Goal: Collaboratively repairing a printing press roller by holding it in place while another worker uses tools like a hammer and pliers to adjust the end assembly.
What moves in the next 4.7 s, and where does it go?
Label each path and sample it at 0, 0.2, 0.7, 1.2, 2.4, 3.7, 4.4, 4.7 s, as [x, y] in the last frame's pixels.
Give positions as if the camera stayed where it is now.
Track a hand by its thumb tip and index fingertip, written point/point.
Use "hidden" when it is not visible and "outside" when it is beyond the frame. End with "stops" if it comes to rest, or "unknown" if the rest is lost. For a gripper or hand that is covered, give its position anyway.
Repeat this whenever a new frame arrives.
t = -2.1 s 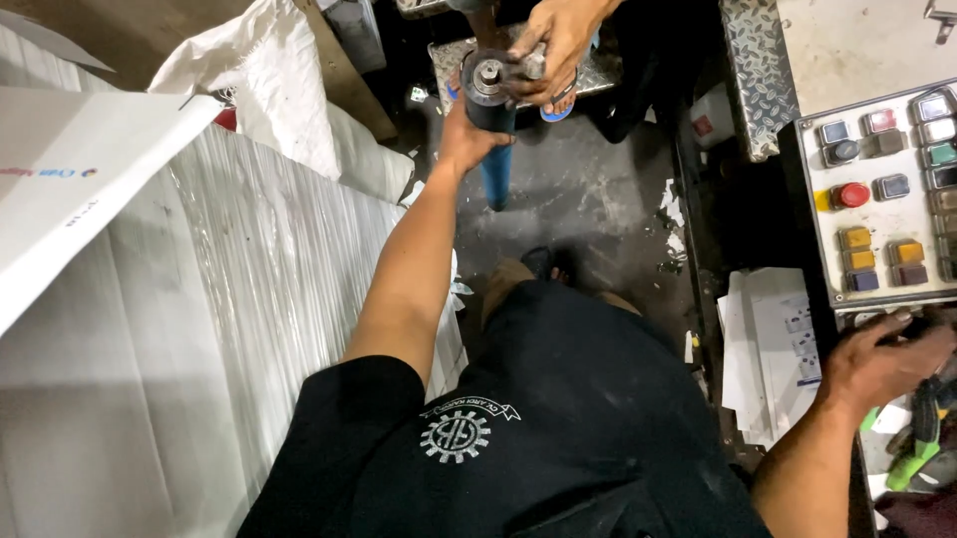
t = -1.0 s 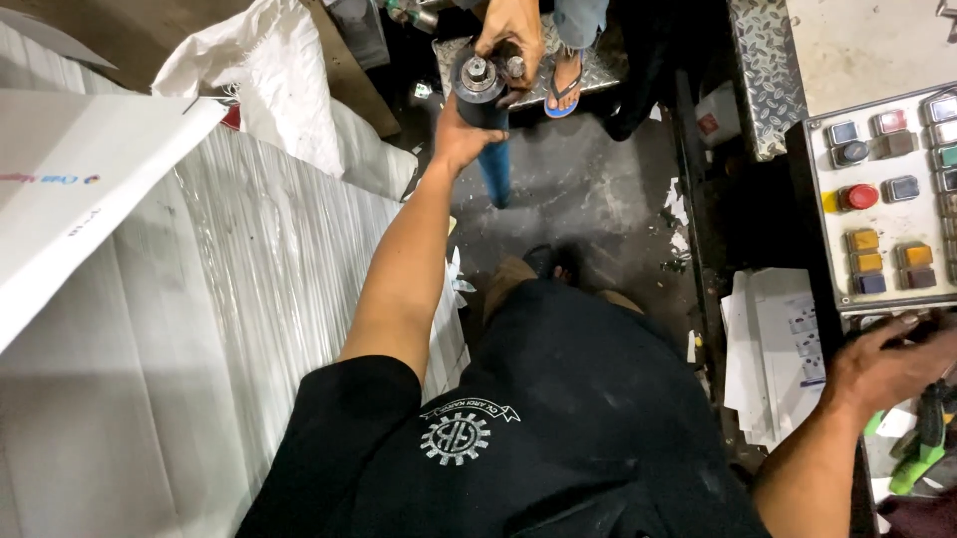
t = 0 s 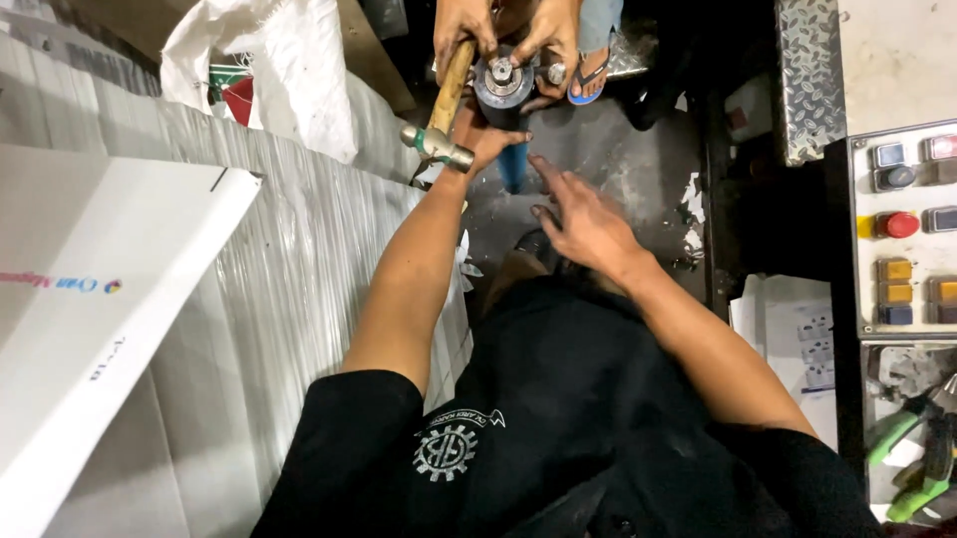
left hand: [530, 139]/[519, 95] [526, 125]/[523, 90] [519, 122]/[509, 79] [520, 120]/[514, 83] [515, 142]/[494, 93] [518, 150]/[507, 118] [530, 150]/[522, 99] [528, 147]/[517, 99]
right hand: [539, 210]/[539, 154] [520, 186]/[519, 112] [518, 131]/[521, 68] [508, 120]/[508, 75] [530, 167]/[525, 118] [521, 188]/[523, 110] [530, 189]/[539, 108] [532, 187]/[541, 109]

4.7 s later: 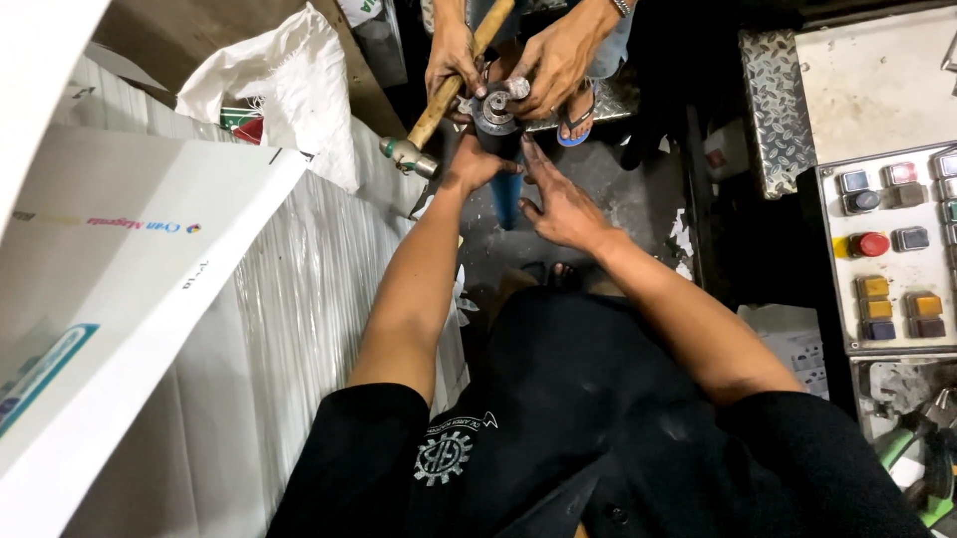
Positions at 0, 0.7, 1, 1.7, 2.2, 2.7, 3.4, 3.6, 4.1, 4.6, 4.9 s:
blue rubber press roller: [501, 148] [496, 140] [489, 141] [473, 145] [452, 134] [451, 133] [476, 143] stops
left hand: [518, 171]/[506, 127] [514, 157]/[508, 121] [510, 162]/[489, 121] [492, 144]/[470, 128] [479, 138]/[455, 125] [471, 137]/[462, 126] [480, 134]/[468, 117] [493, 133]/[482, 116] [501, 152]/[473, 114] [500, 149]/[473, 115] [502, 149]/[476, 123]
right hand: [522, 205]/[527, 132] [527, 214]/[508, 165] [563, 244]/[563, 204] [550, 230]/[541, 175] [492, 176]/[469, 110] [465, 154]/[463, 87] [475, 139]/[470, 95] [490, 114]/[490, 97] [486, 102]/[489, 100] [495, 117]/[492, 91] [593, 151]/[590, 125]

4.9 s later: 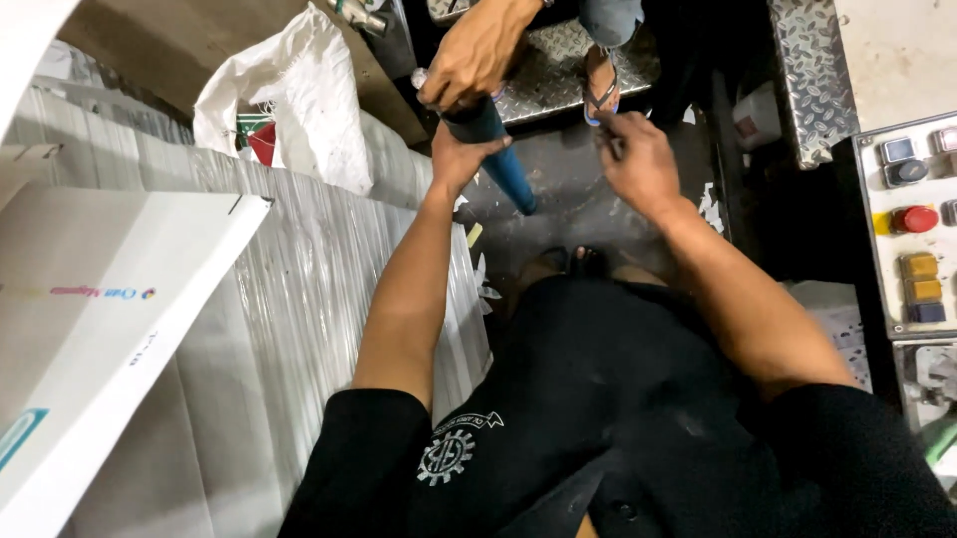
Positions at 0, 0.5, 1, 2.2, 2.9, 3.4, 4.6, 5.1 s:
small dark metal tool: [613, 145] [673, 250] [686, 244] stops
right hand: [602, 142]/[597, 115] [658, 264]/[663, 240] [673, 258]/[680, 243] stops

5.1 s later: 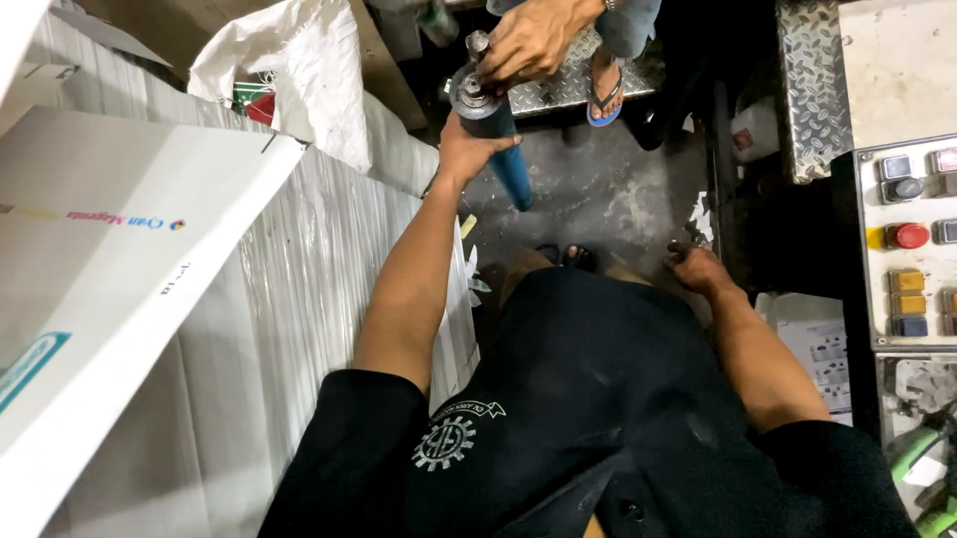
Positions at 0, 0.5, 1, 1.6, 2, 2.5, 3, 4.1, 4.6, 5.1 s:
blue rubber press roller: [493, 130] [491, 129] [487, 128] [500, 114] [512, 109] [500, 97] [510, 110] [506, 114] stops
small dark metal tool: [676, 250] [674, 249] [675, 249] [623, 225] [578, 203] [629, 316] [617, 308] [611, 292] [604, 280] [600, 285]
left hand: [516, 139]/[487, 101] [515, 138]/[487, 100] [514, 138]/[485, 100] [522, 113]/[487, 76] [532, 99]/[498, 72] [514, 107]/[496, 74] [520, 117]/[504, 76] [517, 106]/[499, 88] [522, 105]/[496, 84] [521, 97]/[492, 78]
right hand: [665, 260]/[669, 246] [666, 260]/[669, 246] [666, 258]/[669, 245] [532, 174]/[519, 107] [574, 212]/[570, 156] [628, 321]/[636, 298] [615, 305]/[621, 292] [607, 290]/[613, 278] [600, 280]/[606, 254] [596, 283]/[600, 263]

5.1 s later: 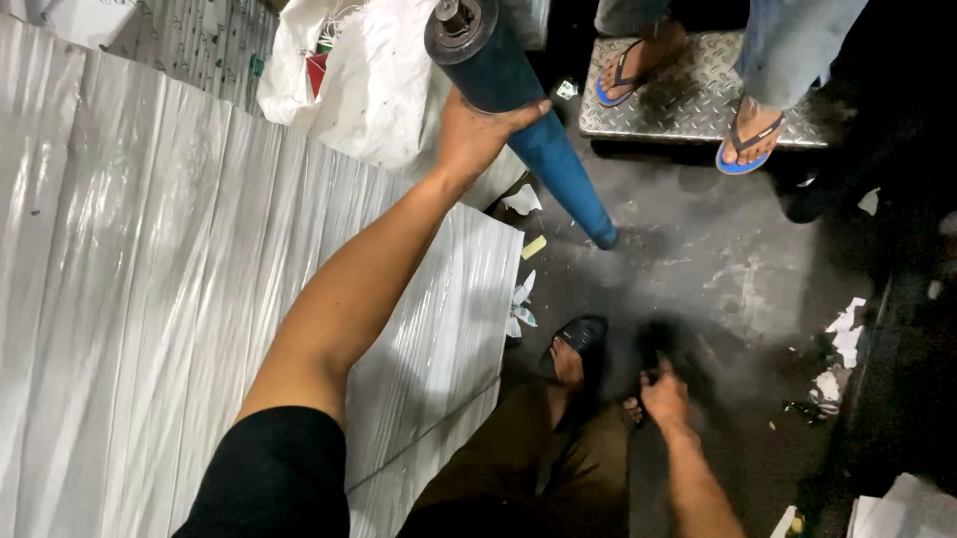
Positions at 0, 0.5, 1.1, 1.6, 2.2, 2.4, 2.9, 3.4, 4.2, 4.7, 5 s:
blue rubber press roller: [520, 120] [534, 140] [521, 146] [556, 181] [580, 175] [581, 171] [567, 168] [337, 312] [399, 230] [567, 152] [563, 169]
small dark metal tool: [649, 377] [618, 302] hidden hidden hidden hidden hidden [659, 212] hidden hidden hidden
left hand: [545, 110]/[517, 77] [559, 152]/[523, 116] [552, 181]/[527, 110] [538, 150]/[562, 106] [555, 142]/[566, 123] [554, 139]/[567, 117] [541, 177]/[543, 109] [276, 358]/[251, 332] [345, 260]/[349, 257] [537, 186]/[532, 152] [576, 194]/[538, 136]
right hand: [645, 373]/[660, 349] [611, 295]/[620, 256] [538, 183]/[504, 122] [578, 192]/[561, 156] [602, 138]/[621, 130] [599, 138]/[619, 126] [586, 138]/[605, 121] [629, 201]/[640, 170] outside unknown

